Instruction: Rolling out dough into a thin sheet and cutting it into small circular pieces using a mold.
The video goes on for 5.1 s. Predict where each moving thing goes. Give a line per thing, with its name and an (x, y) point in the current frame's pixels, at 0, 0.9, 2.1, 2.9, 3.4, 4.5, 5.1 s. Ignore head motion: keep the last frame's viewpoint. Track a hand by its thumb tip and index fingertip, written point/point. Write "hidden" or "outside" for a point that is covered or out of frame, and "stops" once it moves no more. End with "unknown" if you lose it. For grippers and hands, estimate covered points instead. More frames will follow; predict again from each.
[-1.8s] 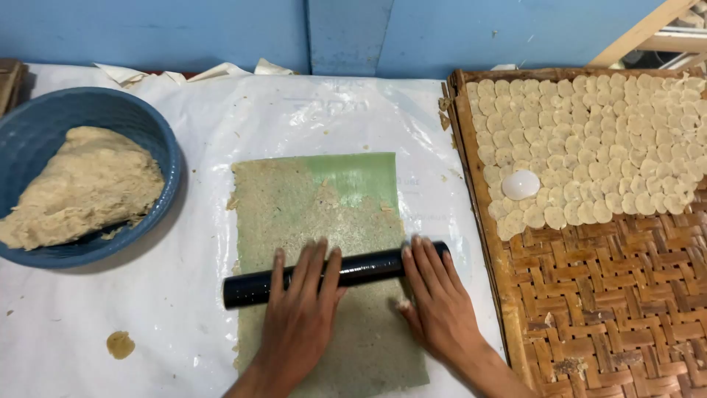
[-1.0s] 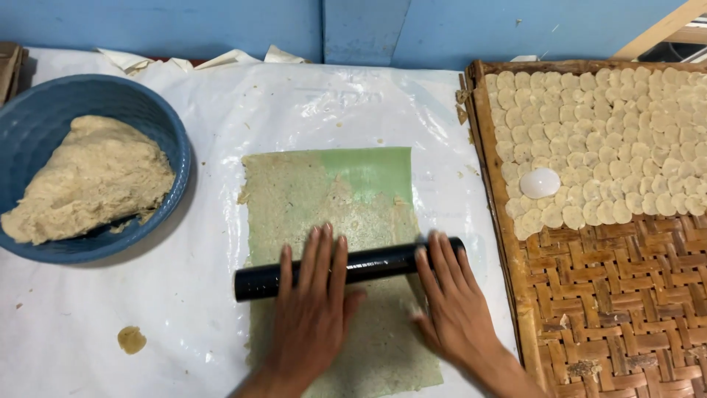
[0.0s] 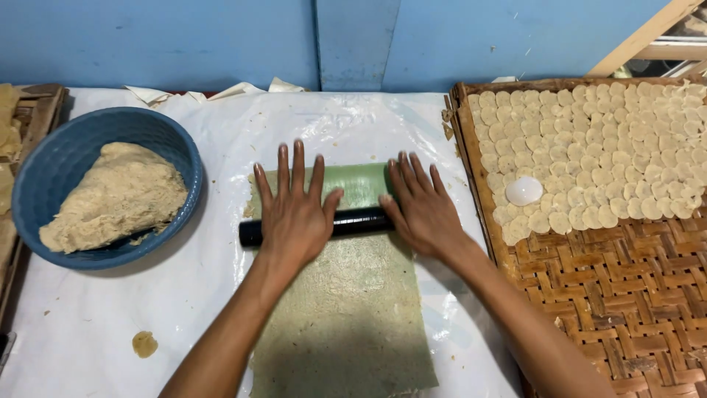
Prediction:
black rolling pin: (342, 223) (303, 200) (235, 200) (239, 203) stops
small dough scrap: hidden hidden hidden (447, 254) (424, 253) (440, 243) (433, 247)
left hand: (341, 187)/(319, 162) (295, 223)/(304, 215) (213, 211)/(256, 206) (217, 211)/(259, 208) (217, 213)/(258, 212) (220, 206)/(259, 202) (222, 205)/(259, 202)
right hand: (378, 197)/(388, 164) (425, 258)/(410, 226) (457, 288)/(430, 249) (455, 289)/(455, 260) (429, 264)/(427, 256) (442, 250)/(442, 245) (435, 254)/(434, 249)

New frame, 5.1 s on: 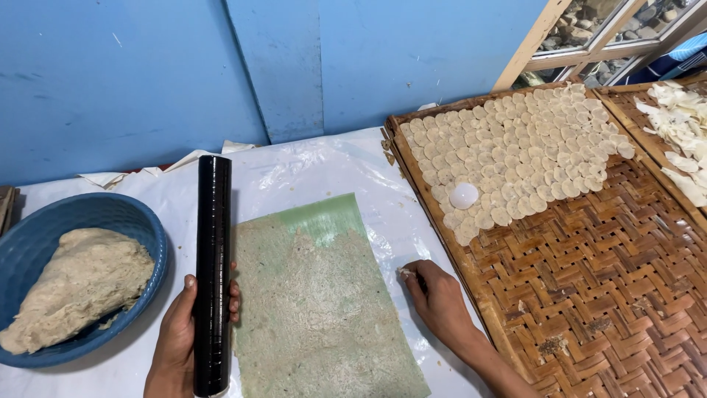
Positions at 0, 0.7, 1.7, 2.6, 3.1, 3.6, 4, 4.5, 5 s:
black rolling pin: (213, 274) (215, 275) (219, 276) (220, 277) (220, 277) (221, 277) (218, 279) (305, 285) (302, 268)
small dough scrap: (404, 272) (361, 243) (347, 243) (349, 240) (346, 242) (345, 243) (349, 247) hidden hidden
left hand: (195, 275)/(233, 265) (195, 278)/(236, 267) (196, 279)/(239, 271) (199, 280)/(239, 271) (199, 280)/(238, 271) (199, 282)/(239, 271) (196, 284)/(236, 272) (311, 299)/(302, 267) (322, 264)/(292, 235)
right hand: (407, 278)/(405, 274) (371, 257)/(361, 243) (349, 246)/(352, 243) (354, 246)/(354, 239) (351, 249)/(349, 241) (359, 253)/(350, 244) (367, 244)/(359, 218) (388, 239)/(390, 218) (346, 238)/(348, 202)

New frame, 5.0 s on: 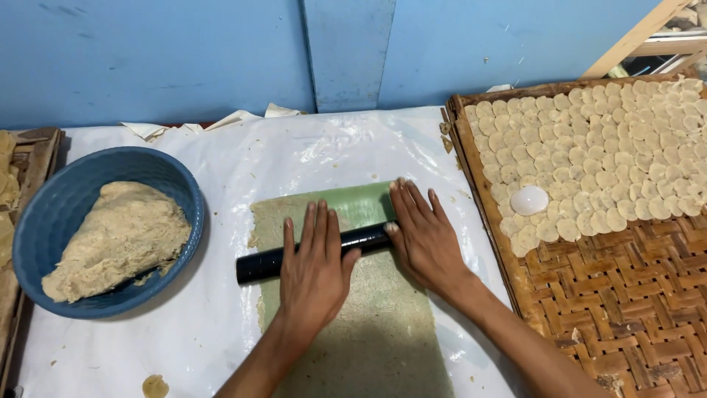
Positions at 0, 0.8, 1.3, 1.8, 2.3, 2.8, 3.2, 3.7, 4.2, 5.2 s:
black rolling pin: (337, 249) (327, 217) (316, 200) (273, 218) (274, 224) (266, 219) (270, 225) (273, 222) (273, 221) (334, 245)
pinch of dough: hidden hidden hidden hidden hidden (120, 234) (313, 176) (365, 229) (367, 231) hidden
left hand: (358, 248)/(330, 212) (337, 215)/(319, 183) (309, 231)/(288, 201) (254, 256)/(242, 249) (260, 245)/(250, 254) (247, 250)/(242, 247) (267, 249)/(245, 229) (268, 249)/(245, 230) (269, 249)/(244, 231) (319, 263)/(314, 233)
right hand: (389, 225)/(395, 185) (368, 165)/(379, 134) (414, 141)/(406, 112) (198, 227)/(183, 202) (156, 247)/(161, 248) (105, 253)/(122, 236) (319, 179)/(312, 162) (375, 233)/(377, 224) (372, 239)/(376, 220) (386, 202)/(391, 186)

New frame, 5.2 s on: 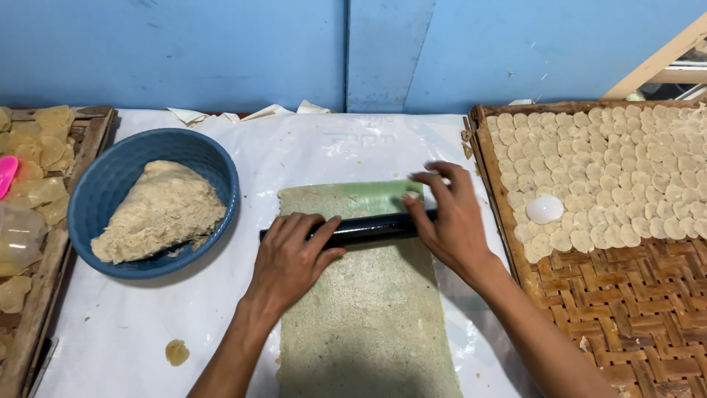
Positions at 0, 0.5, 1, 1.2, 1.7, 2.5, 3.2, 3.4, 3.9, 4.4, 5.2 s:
black rolling pin: (356, 231) (369, 238) (365, 224) (367, 248) (362, 208) (358, 215) (360, 234) (356, 224) (315, 203) (330, 210) (355, 218)
left hand: (340, 247)/(337, 219) (342, 259)/(340, 230) (352, 219)/(326, 193) (357, 277)/(334, 234) (344, 180)/(326, 159) (351, 227)/(358, 203) (358, 246)/(360, 219) (351, 237)/(352, 208) (312, 228)/(294, 200) (325, 231)/(314, 203) (347, 232)/(347, 200)
right hand: (408, 193)/(414, 178) (387, 229)/(392, 186) (383, 190)/(393, 154) (387, 248)/(393, 202) (379, 154)/(384, 124) (400, 148)/(394, 144) (404, 196)/(406, 178) (412, 189)/(409, 169) (389, 209)/(377, 199) (393, 241)/(379, 226) (385, 203)/(385, 173)

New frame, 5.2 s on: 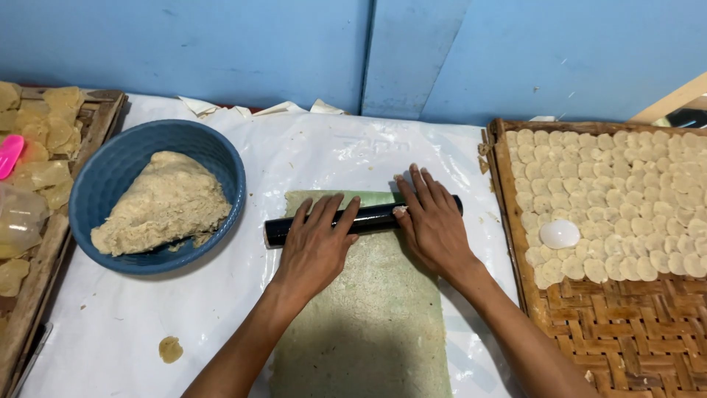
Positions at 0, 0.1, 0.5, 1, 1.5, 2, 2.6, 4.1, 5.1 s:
black rolling pin: (363, 219) (364, 219) (364, 236) (351, 193) (354, 187) (368, 235) (375, 267) (375, 237) (387, 254)
left hand: (354, 233)/(357, 200) (354, 233)/(357, 198) (370, 284)/(354, 238) (361, 172)/(343, 147) (341, 207)/(335, 176) (360, 224)/(345, 195) (361, 311)/(344, 264) (362, 288)/(350, 243) (354, 277)/(357, 264)
right hand: (396, 207)/(398, 177) (395, 212)/(401, 176) (400, 262)/(412, 218) (380, 151)/(390, 129) (471, 162)/(458, 141) (398, 215)/(395, 188) (410, 306)/(419, 253) (411, 261)/(427, 219) (298, 215)/(291, 202)

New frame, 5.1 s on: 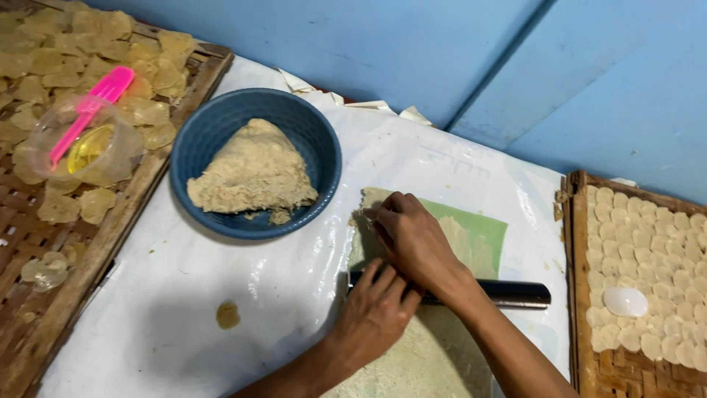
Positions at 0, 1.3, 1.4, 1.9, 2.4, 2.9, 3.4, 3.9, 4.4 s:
black rolling pin: (449, 291) (456, 299) stops
left hand: (407, 303)/(414, 291) (425, 312)/(432, 282) stops
right hand: (375, 229)/(369, 213) (462, 260)/(456, 261) (458, 264)/(455, 260) (444, 268)/(460, 255) (452, 267)/(451, 261) (450, 260)/(464, 250) (453, 261)/(456, 251) (456, 268)/(455, 265) (449, 270)/(458, 266)

